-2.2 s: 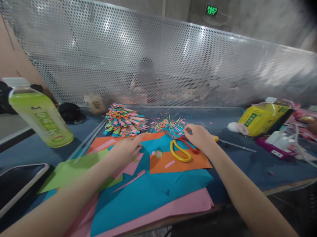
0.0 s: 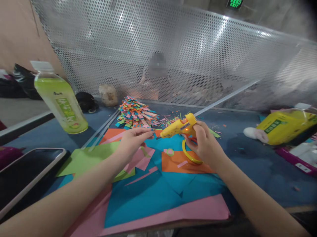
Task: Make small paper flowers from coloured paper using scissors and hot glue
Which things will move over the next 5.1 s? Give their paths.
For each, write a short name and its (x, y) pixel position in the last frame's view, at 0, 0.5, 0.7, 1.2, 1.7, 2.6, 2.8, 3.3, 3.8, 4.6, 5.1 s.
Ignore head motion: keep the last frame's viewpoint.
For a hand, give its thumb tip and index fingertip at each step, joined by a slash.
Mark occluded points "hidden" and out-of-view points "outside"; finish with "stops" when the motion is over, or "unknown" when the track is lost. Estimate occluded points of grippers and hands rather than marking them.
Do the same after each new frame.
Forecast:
yellow hot glue gun: (181, 126) (181, 126) (182, 126) (182, 126) (182, 125) (201, 129) (204, 130) (215, 135) stops
small blue paper cutout: (155, 136) (155, 136) (154, 136) (155, 135) (155, 135) (156, 136) (157, 136) (157, 136) (158, 137) (159, 138) (167, 140)
left hand: (154, 132)/(153, 132) (154, 132)/(153, 133) (154, 132)/(153, 133) (154, 131)/(153, 133) (155, 132)/(153, 133) (157, 132)/(155, 133) (157, 133)/(155, 134) (157, 133)/(155, 133) (159, 134)/(157, 135) (160, 136)/(158, 135) (165, 139)/(163, 139)

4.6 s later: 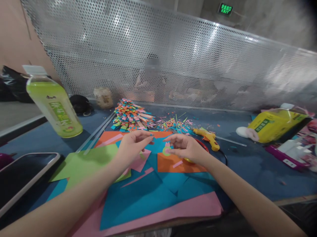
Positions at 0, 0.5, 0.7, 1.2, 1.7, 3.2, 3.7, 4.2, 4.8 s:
green and pink paper flower: (167, 150) (167, 150) (167, 149) (167, 148) (168, 147) (166, 157) (166, 147) (165, 148) (162, 142)
small blue paper cutout: (155, 140) (162, 142) (162, 142) (162, 142) (161, 140) (168, 155) hidden hidden hidden
left hand: (156, 137)/(154, 137) (160, 140)/(158, 141) (160, 141)/(159, 141) (161, 141)/(158, 141) (157, 136)/(159, 136) (165, 157)/(168, 146) (161, 148)/(165, 148) (162, 151)/(163, 147) (161, 141)/(157, 137)
right hand: (168, 152)/(164, 143) (168, 153)/(165, 141) (168, 152)/(165, 140) (168, 152)/(166, 140) (170, 150)/(167, 139) (176, 165)/(168, 160) (172, 150)/(168, 140) (170, 151)/(167, 145) (170, 151)/(173, 152)

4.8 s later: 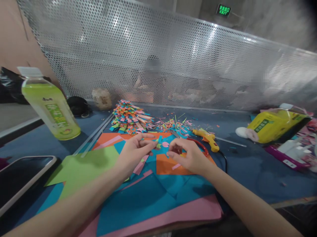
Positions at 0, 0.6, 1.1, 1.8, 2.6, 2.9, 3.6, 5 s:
yellow hot glue gun: (207, 137) (207, 137) (207, 137) (207, 137) (206, 129) (194, 115) (177, 126) (177, 128)
green and pink paper flower: (161, 144) (163, 145) (165, 148) (162, 144) (154, 140) (153, 139) stops
left hand: (159, 142)/(155, 138) (160, 144)/(156, 139) (162, 147)/(158, 142) (158, 143)/(154, 140) (153, 137)/(148, 136) (152, 137)/(148, 136) stops
right hand: (168, 153)/(172, 154) (168, 153)/(171, 160) (166, 152)/(174, 158) (173, 143)/(174, 147) (204, 130)/(209, 133) (194, 127)/(200, 118) (185, 136)/(186, 124) (188, 135)/(188, 126)

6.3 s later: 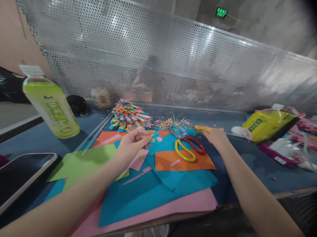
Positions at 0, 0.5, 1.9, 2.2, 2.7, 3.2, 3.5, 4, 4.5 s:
yellow hot glue gun: (195, 129) (208, 134) stops
green and pink paper flower: (155, 139) (156, 140) (164, 148) (165, 149) (165, 149) (163, 149) (163, 148) (166, 145) (167, 146)
left hand: (154, 136)/(150, 135) (155, 138)/(151, 137) (161, 145)/(158, 143) (162, 147)/(159, 144) (162, 147)/(160, 144) (160, 149)/(160, 144) (161, 149)/(161, 146) (155, 144)/(158, 134) (161, 149)/(161, 139)

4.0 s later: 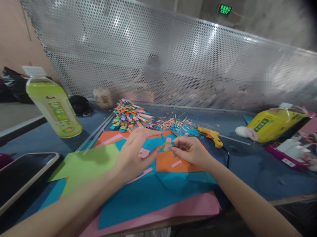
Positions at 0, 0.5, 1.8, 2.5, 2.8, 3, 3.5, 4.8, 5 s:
green and pink paper flower: (167, 145) (168, 147) (168, 153) (167, 149) (167, 149) (169, 148) (171, 156) (169, 159) (169, 158)
left hand: (156, 145)/(159, 135) (162, 150)/(162, 140) (160, 156)/(164, 147) (163, 145)/(160, 137) (161, 144)/(160, 137) (157, 139)/(157, 137) (165, 164)/(170, 155) (168, 163)/(165, 163) (166, 161)/(165, 160)
right hand: (170, 149)/(173, 153) (170, 151)/(170, 153) (174, 155)/(170, 153) (170, 152)/(175, 156) (170, 152)/(172, 156) (176, 148)/(171, 146) (185, 155)/(174, 151) (181, 160)/(172, 153) (179, 161)/(172, 153)

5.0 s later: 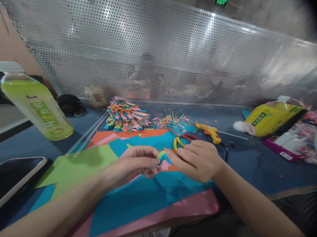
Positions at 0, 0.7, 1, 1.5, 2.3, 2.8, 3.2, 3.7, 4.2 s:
green and pink paper flower: (163, 159) (162, 159) (162, 159) (161, 160) (164, 148) (162, 151) (162, 149) (160, 159) (160, 160)
left hand: (161, 162)/(160, 161) (162, 164)/(159, 162) (160, 161)/(157, 164) (160, 162)/(157, 163) (154, 143)/(153, 136) (157, 145)/(156, 138) (156, 145)/(153, 139) (161, 150)/(159, 139) (155, 142)/(153, 137)
right hand: (175, 161)/(167, 154) (173, 162)/(168, 155) (173, 163)/(166, 156) (172, 163)/(166, 157) (167, 152)/(171, 156) (166, 153)/(170, 156) (166, 152)/(172, 155) (165, 160)/(170, 163) (166, 161)/(170, 164)

